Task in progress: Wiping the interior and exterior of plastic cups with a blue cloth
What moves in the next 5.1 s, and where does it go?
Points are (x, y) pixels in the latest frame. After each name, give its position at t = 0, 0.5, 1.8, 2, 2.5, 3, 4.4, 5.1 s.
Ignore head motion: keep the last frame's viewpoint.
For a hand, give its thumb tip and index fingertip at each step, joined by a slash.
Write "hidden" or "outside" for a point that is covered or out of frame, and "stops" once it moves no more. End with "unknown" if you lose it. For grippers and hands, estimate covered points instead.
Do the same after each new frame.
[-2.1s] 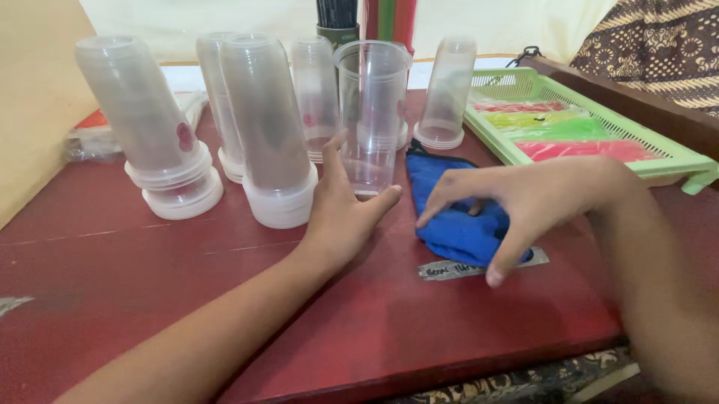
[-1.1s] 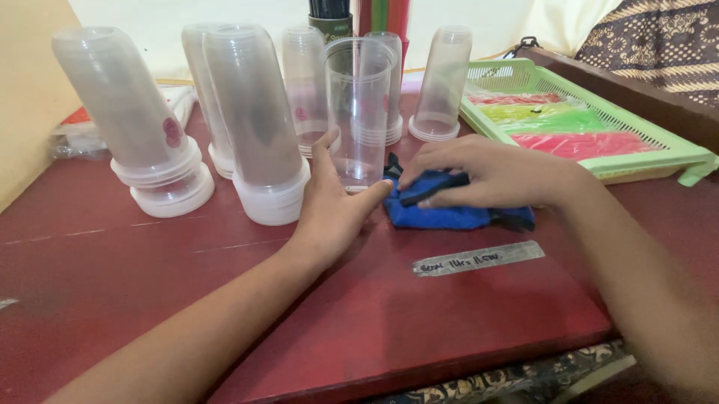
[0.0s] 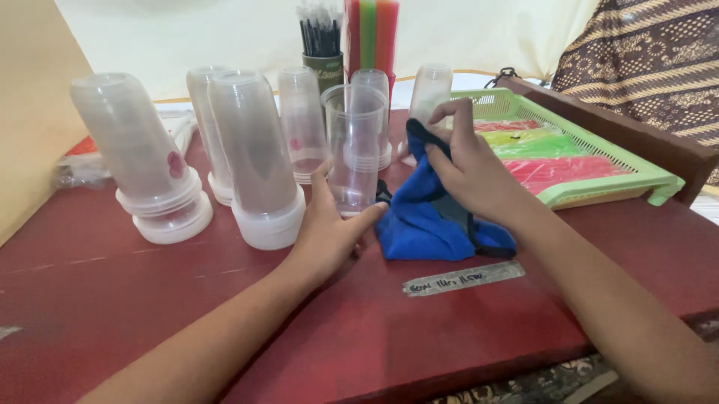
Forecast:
clear plastic cup: (355, 149) (383, 159) (371, 168) (358, 164) (354, 163) (362, 171) (389, 176) (379, 177)
blue cloth with dark trim: (436, 208) (436, 200) (420, 194) (432, 197) (427, 205) (401, 199) (428, 207) (434, 195)
left hand: (382, 207)/(329, 162) (398, 221)/(353, 157) (396, 226)/(350, 157) (387, 216)/(335, 161) (386, 216)/(334, 162) (398, 209)/(345, 152) (393, 201)/(374, 146) (389, 209)/(361, 140)
right hand: (423, 151)/(426, 124) (419, 138)/(417, 115) (403, 165)/(387, 140) (391, 189)/(370, 163) (370, 227)/(349, 215) (388, 203)/(367, 189) (440, 157)/(406, 129) (433, 152)/(400, 127)

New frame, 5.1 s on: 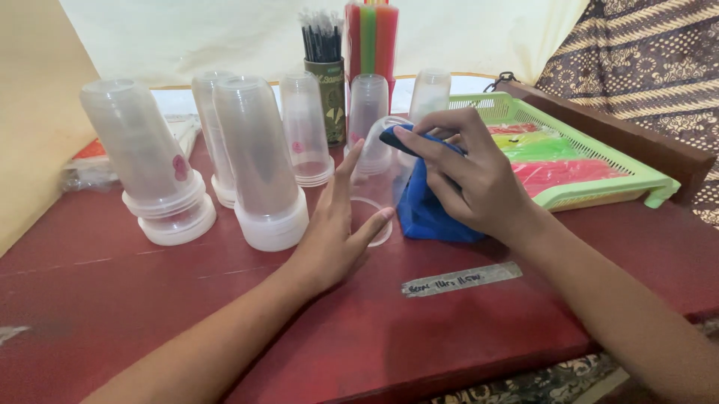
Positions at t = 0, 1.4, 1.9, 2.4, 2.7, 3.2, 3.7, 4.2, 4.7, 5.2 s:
clear plastic cup: (380, 180) (386, 182) (400, 194) (387, 188) (382, 180) (382, 176) (396, 186) (390, 185) (372, 173) (363, 164)
blue cloth with dark trim: (433, 196) (433, 209) (459, 190) (440, 200) (441, 210) (440, 215) (446, 194) (439, 211) (434, 217) (443, 219)
left hand: (389, 210)/(362, 144) (376, 184)/(368, 143) (413, 274)/(386, 149) (410, 246)/(377, 148) (410, 232)/(374, 149) (411, 233)/(362, 137) (416, 254)/(378, 143) (413, 250)/(365, 146) (400, 227)/(344, 140) (384, 205)/(327, 140)
right hand: (432, 155)/(400, 131) (403, 212)/(386, 197) (446, 129)/(437, 104) (404, 178)/(383, 157) (413, 195)/(385, 188) (405, 216)/(383, 208) (430, 142)/(416, 126) (411, 194)/(391, 180) (405, 221)/(381, 215) (413, 207)/(402, 199)

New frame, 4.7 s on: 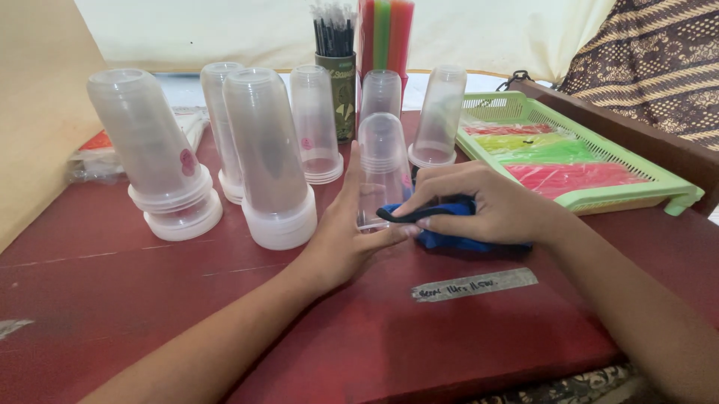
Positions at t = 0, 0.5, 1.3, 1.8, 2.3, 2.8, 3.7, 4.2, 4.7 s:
clear plastic cup: (384, 174) (375, 164) (370, 156) (370, 156) (372, 135) (375, 136) (376, 123) (385, 120) (384, 109)
left hand: (412, 231)/(355, 138) (396, 208)/(338, 137) (380, 191)/(337, 132) (358, 181)/(328, 144) (390, 184)/(384, 163) (386, 195)/(382, 167) (354, 174)/(361, 160) (400, 209)/(376, 170) (383, 188)/(380, 166)
right hand: (418, 226)/(393, 218) (426, 211)/(414, 201) (426, 208)/(418, 191) (412, 208)/(415, 198) (417, 190)/(427, 182) (414, 202)/(424, 196) (423, 176)/(439, 170) (412, 201)/(418, 191) (415, 188)/(428, 178)

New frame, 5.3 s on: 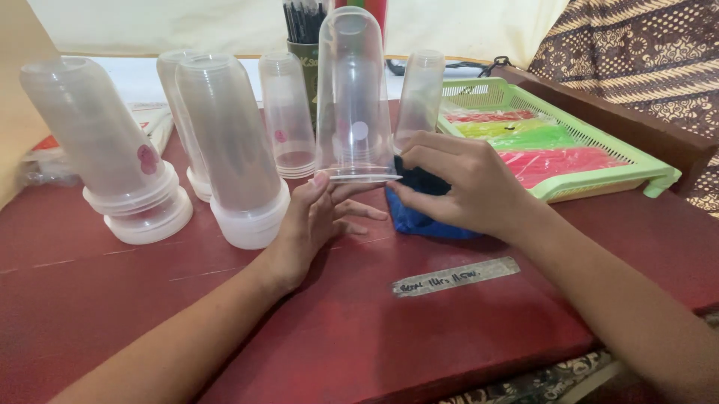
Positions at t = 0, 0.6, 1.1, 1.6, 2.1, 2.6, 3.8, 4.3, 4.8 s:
clear plastic cup: (355, 98) (361, 105) (346, 114) (344, 105) (346, 115) (354, 102) (369, 102) (357, 102) (366, 104)
blue cloth with dark trim: (425, 202) (424, 203) (414, 209) (421, 203) (427, 200) (422, 202) (414, 206) (408, 209) (414, 210)
left hand: (322, 173)/(378, 174) (345, 177)/(363, 169) (367, 188)/(369, 178) (343, 184)/(375, 166) (328, 169)/(386, 177) (358, 184)/(363, 168) (321, 163)/(355, 175) (344, 172)/(358, 165) (304, 156)/(370, 179)
right hand: (389, 181)/(403, 170) (408, 156)/(420, 155) (389, 184)/(386, 179) (391, 170)/(404, 162) (397, 160)/(414, 149) (396, 166)/(404, 159) (391, 173)/(410, 172) (380, 185)/(389, 179) (383, 188)/(404, 184)

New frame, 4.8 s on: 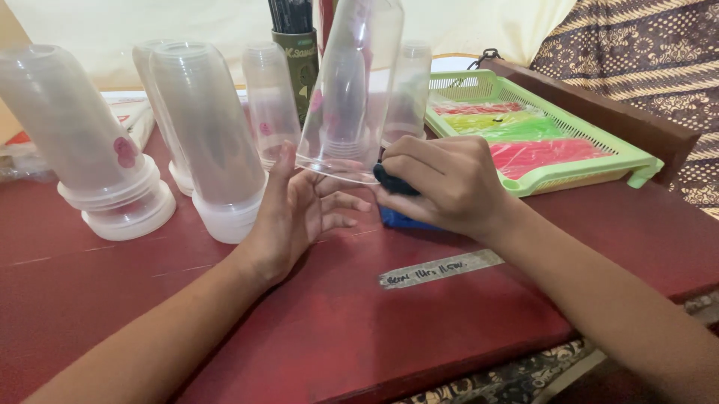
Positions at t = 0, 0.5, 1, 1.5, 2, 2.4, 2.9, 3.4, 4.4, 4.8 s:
clear plastic cup: (353, 92) (352, 87) (351, 111) (385, 165) (365, 158) (357, 151) (360, 170) (358, 137) (361, 175) (357, 151)
blue cloth with dark trim: (402, 200) (405, 196) (392, 201) (443, 184) (396, 188) (428, 183) (413, 191) (396, 198) (410, 187) (386, 191)
left hand: (290, 145)/(359, 170) (302, 152)/(326, 137) (305, 155)/(329, 151) (392, 216)/(334, 138) (374, 209)/(324, 144) (370, 200)/(312, 145) (360, 222)/(333, 155) (370, 203)/(311, 156) (364, 217)/(339, 156) (370, 207)/(315, 146)
right hand: (370, 177)/(392, 174) (378, 163)/(398, 165) (363, 193)/(373, 183) (426, 106)/(442, 100) (374, 192)/(355, 160) (411, 134)/(397, 113) (388, 169)/(367, 152) (374, 203)/(359, 188) (387, 177)/(359, 143) (370, 195)/(347, 170)

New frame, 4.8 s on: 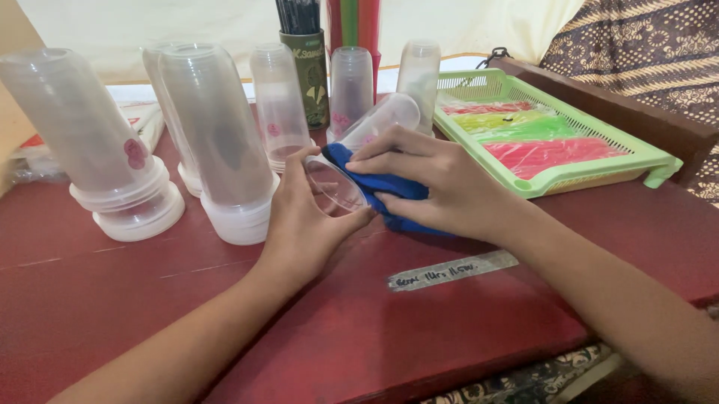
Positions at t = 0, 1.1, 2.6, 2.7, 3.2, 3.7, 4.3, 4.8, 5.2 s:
clear plastic cup: (362, 151) (374, 159) (370, 150) (369, 148) (361, 125) (358, 108) (366, 155) (353, 117) (347, 109)
blue cloth with dark trim: (391, 191) (446, 182) (446, 178) (445, 176) (409, 193) (423, 189) (432, 186) (401, 205) (428, 197)
left hand: (374, 208)/(319, 147) (380, 217)/(330, 155) (365, 199)/(330, 166) (361, 190)/(333, 171) (365, 188)/(333, 167) (338, 165)/(343, 165) (375, 193)/(340, 184) (301, 154)/(361, 171) (290, 156)/(363, 217)
right hand: (374, 195)/(350, 170) (432, 117)/(422, 93) (437, 113)/(427, 88) (434, 112)/(429, 85) (381, 174)/(350, 159) (395, 154)/(376, 138) (406, 134)/(379, 114) (377, 190)/(350, 182) (401, 159)/(382, 149)

